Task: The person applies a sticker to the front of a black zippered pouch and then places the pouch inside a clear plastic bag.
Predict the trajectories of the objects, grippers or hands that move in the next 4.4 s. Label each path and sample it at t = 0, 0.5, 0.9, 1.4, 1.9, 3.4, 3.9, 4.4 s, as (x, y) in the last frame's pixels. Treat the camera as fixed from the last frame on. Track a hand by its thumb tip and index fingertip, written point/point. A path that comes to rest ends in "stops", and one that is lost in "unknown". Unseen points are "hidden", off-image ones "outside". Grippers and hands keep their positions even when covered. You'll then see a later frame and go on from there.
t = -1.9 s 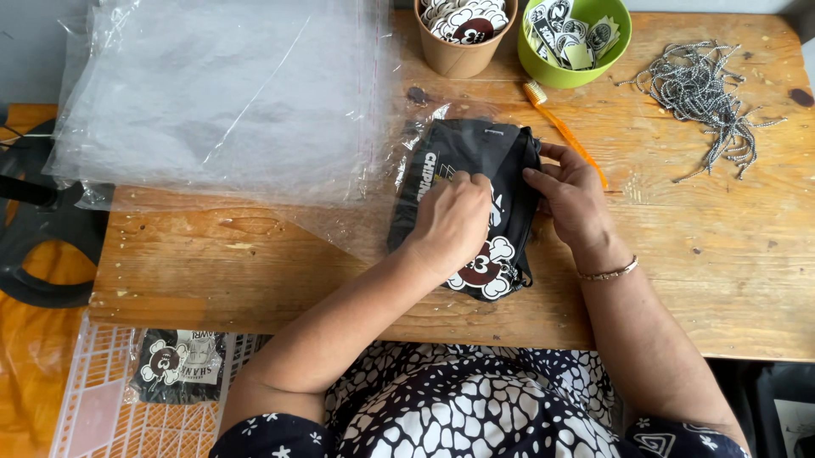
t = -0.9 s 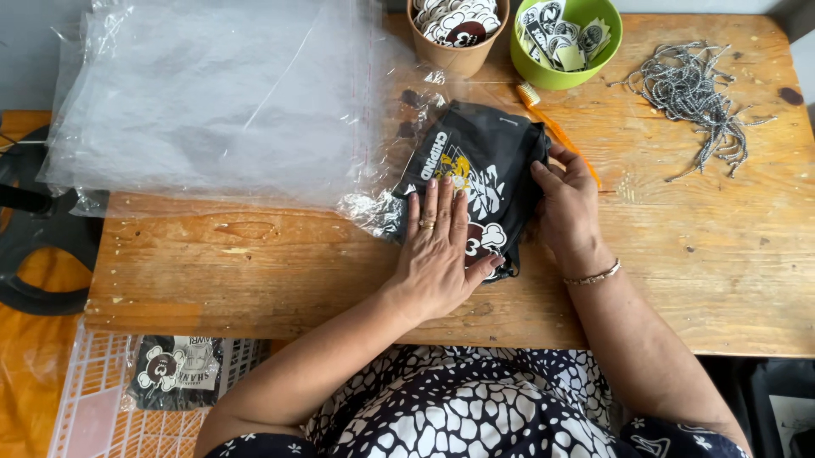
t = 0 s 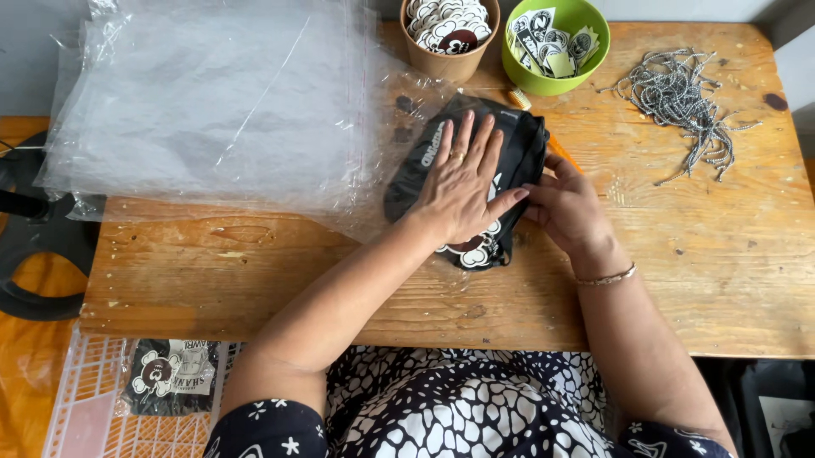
black zippered pouch with skull tag: (466, 181) (446, 189) (444, 189) (442, 189) (437, 190) (435, 194) (436, 194) (470, 188)
clear plastic bag: (405, 172) (403, 183) (399, 184) (397, 183) (392, 183) (392, 185) (401, 187) (405, 183)
left hand: (530, 193)/(499, 133) (529, 205)/(500, 135) (538, 191)/(508, 128) (497, 128)/(497, 129) (501, 128)/(495, 131) (500, 114)/(498, 123) (533, 146)/(523, 143) (495, 203)/(482, 162)
right hand: (524, 188)/(532, 159) (499, 192)/(506, 195) (501, 195)/(502, 206) (500, 193)/(499, 198) (504, 186)/(504, 188) (497, 186)/(499, 162) (504, 179)/(525, 151) (536, 165)/(548, 151)

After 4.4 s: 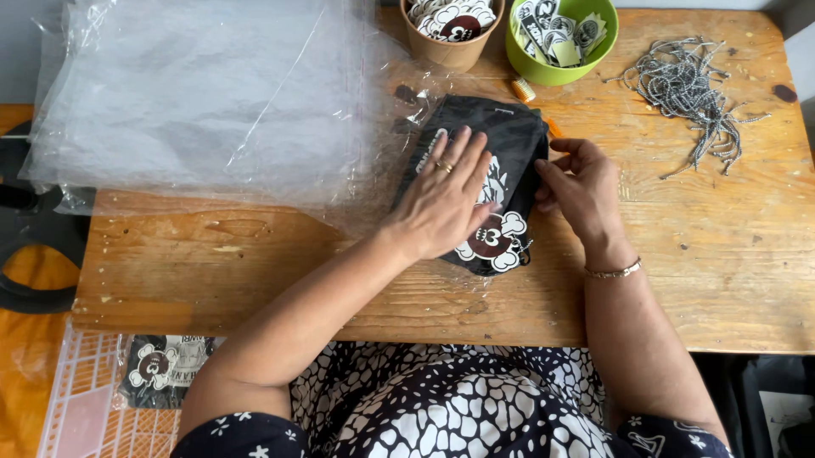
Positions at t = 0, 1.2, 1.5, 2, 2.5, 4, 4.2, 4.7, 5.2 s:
black zippered pouch with skull tag: (474, 183) (444, 173) (442, 172) (442, 173) (446, 173) (448, 171) (446, 171) (442, 171) (456, 168)
clear plastic bag: (407, 178) (395, 174) (391, 175) (385, 173) (384, 174) (381, 172) (380, 172) (379, 173) (394, 173)
left hand: (499, 199)/(486, 157) (527, 234)/(500, 161) (526, 230)/(500, 156) (497, 192)/(446, 147) (472, 177)/(413, 141) (514, 187)/(483, 140) (520, 192)/(486, 137) (506, 216)/(503, 141) (507, 213)/(516, 156)
right hand: (541, 160)/(554, 145) (501, 196)/(501, 192) (498, 203)/(498, 185) (505, 191)/(509, 181) (509, 196)/(510, 190) (520, 183)/(515, 178) (521, 183)/(516, 176) (502, 178)/(510, 169) (531, 192)/(528, 180)

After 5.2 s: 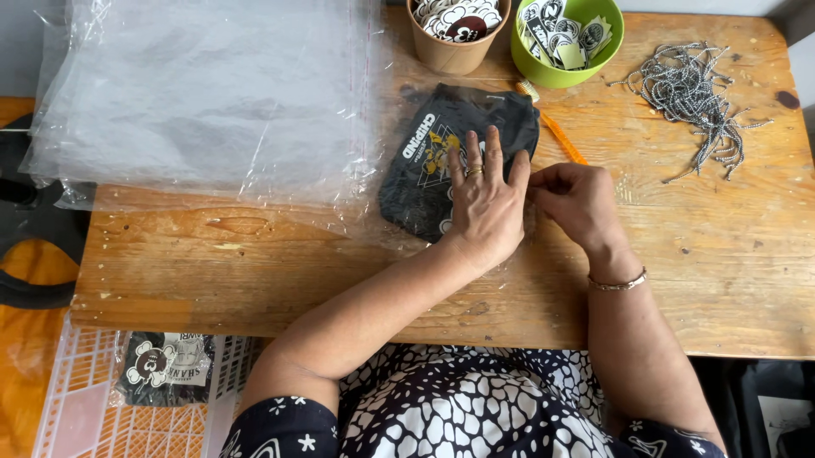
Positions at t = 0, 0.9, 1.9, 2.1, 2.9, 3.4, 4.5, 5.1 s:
black zippered pouch with skull tag: (460, 167) (473, 166) (469, 164) (467, 163) (464, 165) (458, 177) (445, 175) (426, 170)
clear plastic bag: (397, 170) (419, 166) (414, 163) (413, 163) (411, 164) (414, 171) (417, 174) (410, 177)
left hand: (510, 213)/(521, 156) (522, 203)/(516, 172) (552, 148)/(537, 135) (560, 126)/(530, 106) (549, 104)/(541, 97) (567, 101)/(556, 113) (560, 194)/(525, 146) (570, 200)/(526, 146)
right hand: (535, 193)/(532, 181) (541, 178)/(539, 180) (527, 199)/(533, 184) (523, 193)/(533, 175) (522, 191)/(528, 192) (531, 204)/(524, 202) (520, 208)/(504, 203) (522, 219)/(508, 211)

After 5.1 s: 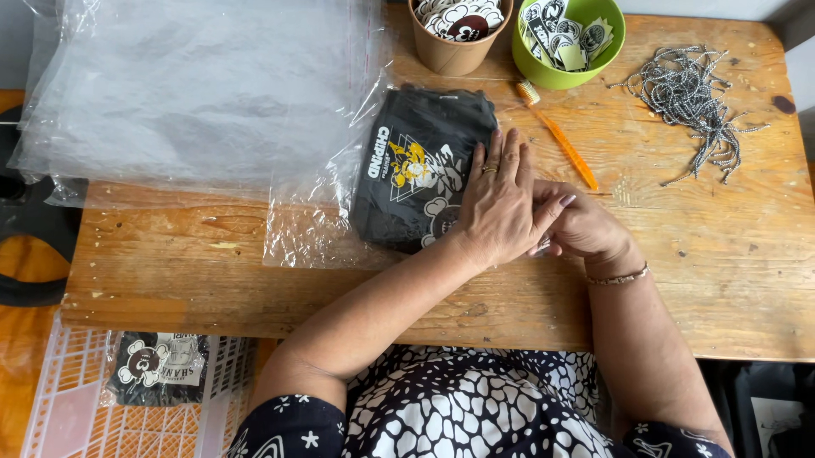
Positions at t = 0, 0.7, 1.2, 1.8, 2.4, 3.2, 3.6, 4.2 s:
black zippered pouch with skull tag: (427, 170) (424, 169) (423, 169) (418, 166) (422, 168) (404, 173) (398, 170) (450, 166)
clear plastic bag: (410, 177) (410, 180) (411, 178) (431, 178) (429, 178) (430, 180) (427, 178) (483, 173)
left hand: (571, 201)/(527, 147) (518, 199)/(516, 160) (495, 206)/(500, 175) (484, 188)/(501, 154) (548, 172)/(557, 144) (566, 191)/(518, 136) (571, 192)/(524, 134) (620, 175)/(603, 120)
right hand: (522, 220)/(508, 212) (535, 191)/(556, 173) (534, 183)/(541, 178) (580, 178)/(587, 179) (544, 180)/(529, 189) (526, 182)/(502, 172) (535, 186)/(516, 162) (580, 200)/(556, 190)

